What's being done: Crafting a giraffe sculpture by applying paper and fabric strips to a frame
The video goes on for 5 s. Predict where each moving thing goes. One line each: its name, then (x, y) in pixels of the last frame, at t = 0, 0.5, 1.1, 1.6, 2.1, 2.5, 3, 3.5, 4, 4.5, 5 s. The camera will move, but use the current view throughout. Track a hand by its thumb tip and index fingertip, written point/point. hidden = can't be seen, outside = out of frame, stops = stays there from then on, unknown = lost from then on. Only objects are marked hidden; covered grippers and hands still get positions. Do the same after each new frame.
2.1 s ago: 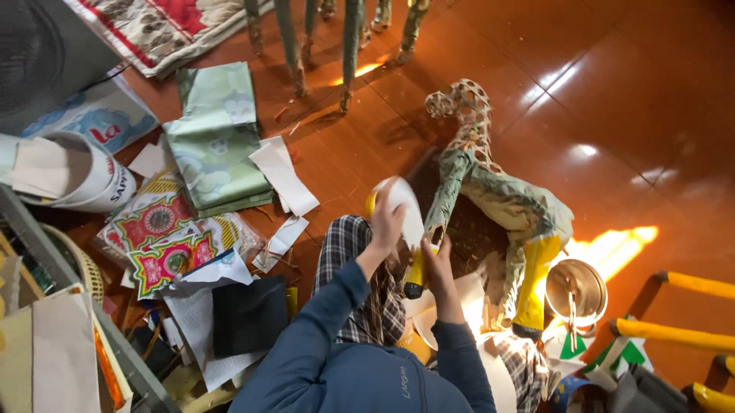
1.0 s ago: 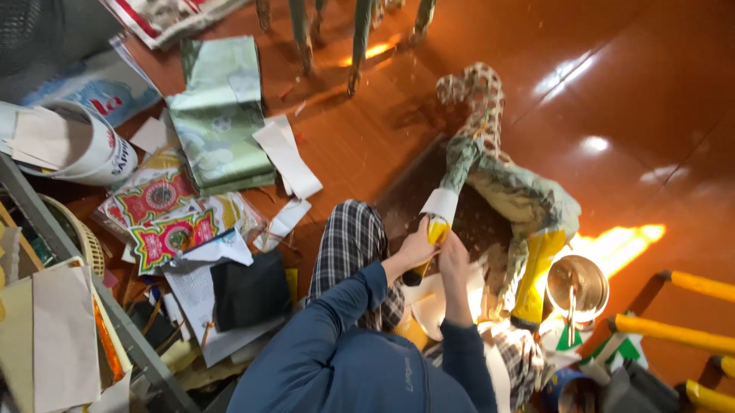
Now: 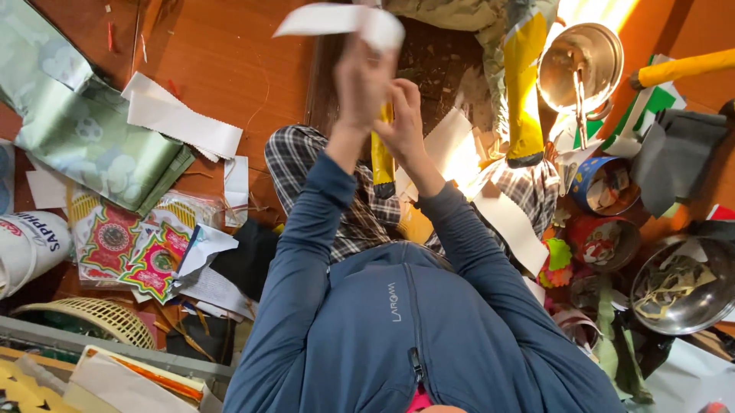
paper-covered woven giraffe frame: (442, 11) (431, 9) (389, 65) (432, 23) outside outside outside (403, 2) (413, 5) outside outside
yellow paper strip with white back: (362, 25) (412, 81) (409, 83) (409, 90) (410, 81) (401, 86) (379, 97) (357, 108) (370, 54) (388, 51) (356, 72)
left hand: (391, 55)/(362, 12) (401, 99)/(379, 94) (403, 96)/(377, 75) (401, 80)/(375, 56) (395, 92)/(392, 96) (402, 98)/(382, 94) (402, 109)/(370, 77) (393, 121)/(337, 80) (390, 53)/outside (380, 65)/(351, 59) (390, 94)/(349, 63)
right hand: (365, 112)/(388, 78) (404, 85)/(402, 91) (381, 169)/(381, 153) (393, 147)/(383, 130) (429, 79)/(435, 97) (426, 94)/(426, 92) (365, 76)/(375, 69) (369, 74)/(366, 86) (371, 89)/(370, 84) (386, 49)/(388, 59) (351, 40)/(359, 60)

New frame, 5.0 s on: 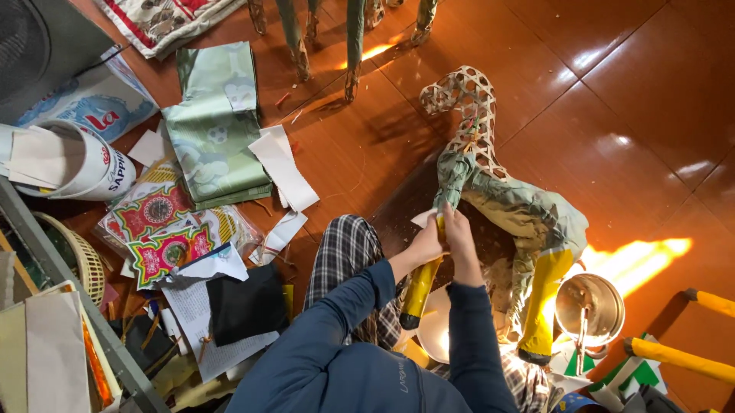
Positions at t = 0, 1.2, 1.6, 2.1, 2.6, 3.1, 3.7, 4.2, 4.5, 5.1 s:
paper-covered woven giraffe frame: (500, 197) (519, 208) (506, 206) (502, 202) (497, 196) (495, 198) (497, 196) (505, 200) (502, 197) (511, 197)
yellow paper strip with white back: (438, 224) (468, 224) (457, 220) (455, 212) (441, 206) (437, 208) (444, 209) (446, 220) (443, 213) (435, 243)
wooden glue stick: (582, 333) (585, 345) (540, 328) (528, 327) (462, 226) (442, 222) (582, 337) (561, 353) stops
left hand: (454, 250)/(436, 216) (451, 222)/(452, 205) (449, 217)/(447, 200) (442, 205)/(446, 194) (425, 195)/(435, 188) (411, 183)/(434, 189) (433, 200)/(439, 195) (448, 208)/(446, 204) (456, 219)/(451, 208) (455, 218)/(460, 184)
right hand: (447, 205)/(441, 219) (575, 359)/(613, 362) (535, 354)/(540, 347) (527, 350)/(523, 346) (476, 267)/(479, 250) (450, 260)/(450, 237) (583, 355)/(583, 352) (418, 271)/(428, 257) (407, 269)/(420, 258) (415, 268)/(421, 254)

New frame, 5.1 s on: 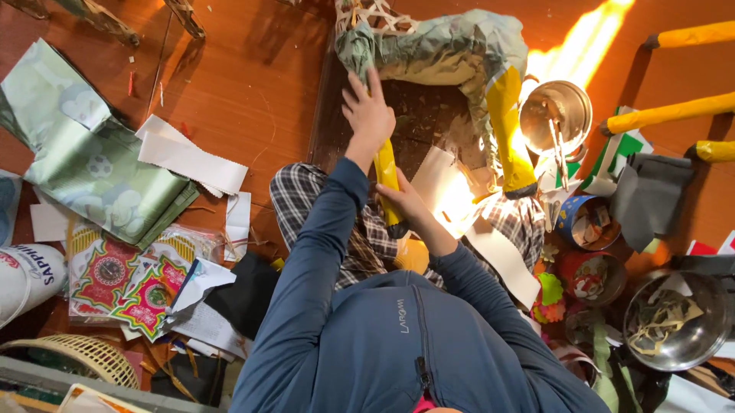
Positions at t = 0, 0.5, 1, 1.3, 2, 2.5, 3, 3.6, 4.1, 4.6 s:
paper-covered woven giraffe frame: (419, 52) (417, 58) (421, 54) (413, 56) (395, 0) (375, 73) (364, 69) (391, 132) stops
yellow paper strip with white back: (382, 149) (371, 116) (380, 138) (393, 140) (393, 140) (393, 140) (393, 140) hidden hidden hidden
small black paper sheet: hidden hidden hidden hidden hidden (644, 250) (652, 240) (440, 201) (418, 233) (391, 233)
large black paper sheet: (649, 204) (649, 204) (649, 204) (649, 204) (649, 204) (649, 204) (648, 235) (442, 199) (438, 224) (484, 196)
left hand: (388, 105)/(369, 67) (388, 109)/(376, 97) (378, 106)/(352, 80) (379, 82)/(356, 48) (353, 149)/(375, 113) (386, 168)/(379, 154) (383, 208)/(378, 202) (427, 254)/(432, 221) (392, 257)/(401, 240) (375, 250)/(374, 253)
right hand: (378, 187)/(378, 167) (373, 200)/(381, 175) (370, 201)/(384, 168) (383, 193)/(376, 177) (459, 182)/(453, 160) (583, 254)/(583, 257) (616, 248)/(640, 244) (443, 238)/(451, 237) (469, 188)/(467, 185) (532, 177)/(527, 173)

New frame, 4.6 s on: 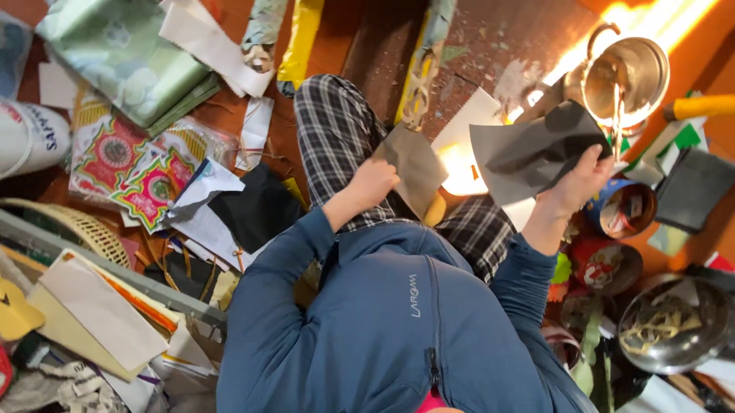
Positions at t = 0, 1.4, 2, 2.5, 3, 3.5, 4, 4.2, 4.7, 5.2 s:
paper-covered woven giraffe frame: (434, 34) (434, 34) (434, 34) (450, 53) (447, 55) (445, 57) (453, 60) (452, 60) stops
small black paper sheet: (410, 168) (415, 130) (422, 122) (422, 111) (436, 126) (439, 133) (440, 128) (435, 126) (426, 127) (426, 129)
large black paper sheet: (534, 153) (251, 168) stops
long yellow paper strip with white back: (485, 187) (485, 187) (485, 187) (485, 187) (485, 187) (485, 187) (485, 187) (485, 187) (485, 187) (455, 183)
left hand: (387, 181)/(385, 184) (402, 124)/(389, 117) (391, 120)/(417, 128) (424, 120)/(423, 117) (442, 98)/(431, 91) (446, 112)/(439, 93) (454, 109)/(444, 104) (452, 109)/(442, 102) (447, 113)/(442, 110) (443, 102)/(440, 113)
right hand: (597, 146)/(593, 139) (442, 147)/(450, 138) (435, 153)/(437, 148) (442, 110)/(454, 98) (440, 106)/(448, 94) (471, 162)/(462, 148) (447, 124)/(447, 124) (446, 127)/(446, 116) (448, 126)/(449, 103) (467, 201)/(469, 199)

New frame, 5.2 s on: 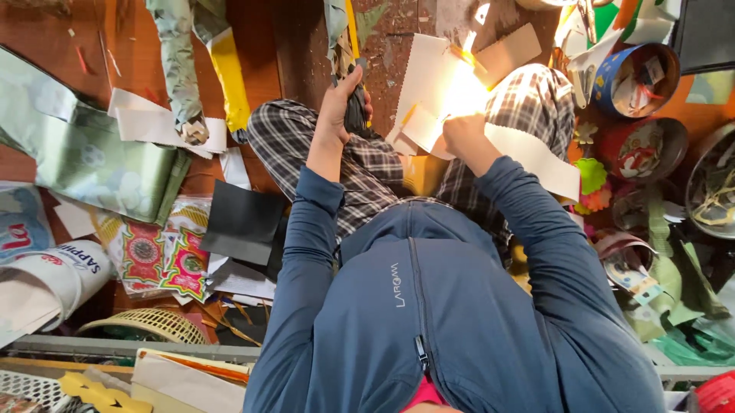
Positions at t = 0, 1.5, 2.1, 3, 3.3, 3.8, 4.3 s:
paper-covered woven giraffe frame: (336, 25) outside outside outside outside outside outside
small black paper sheet: (354, 106) (352, 81) (343, 76) (357, 116) stops
long yellow paper strip with white back: (431, 128) (529, 41) (478, 42) (350, 83) (360, 75) (371, 66) (382, 66)
left hand: (355, 69)/(362, 78) (348, 46)/(353, 60) (325, 15)/(353, 31) (321, 70)/(323, 79) (322, 79)/(320, 96) (328, 77)/(335, 81) (353, 72)/(343, 59)
right hand: (453, 138)/(455, 136) outside (426, 9)/outside (375, 85)/(370, 116) (382, 61)/(387, 84) (388, 67)/(399, 73) (387, 67)/(394, 75)

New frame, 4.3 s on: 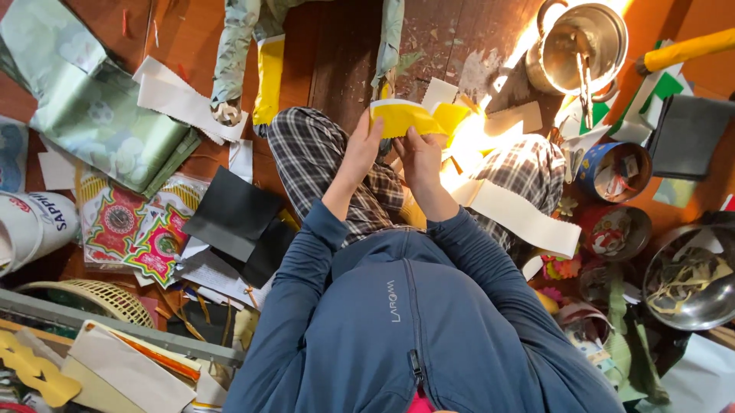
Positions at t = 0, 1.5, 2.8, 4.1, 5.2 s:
paper-covered woven giraffe frame: (388, 34) (396, 43) (326, 9) (327, 12) outside
long yellow paper strip with white back: (411, 119) (369, 123) (429, 110) (386, 106) (410, 68)
left hand: (385, 118)/(376, 105) (383, 142)/(381, 139) (400, 123)/(364, 91) (366, 120)/(357, 135) (394, 81)/(370, 75)
right hand: (411, 122)/(414, 130) (373, 124)/(381, 119) (465, 112)/(457, 130) (382, 92)/(371, 86) (400, 75)/(401, 81)

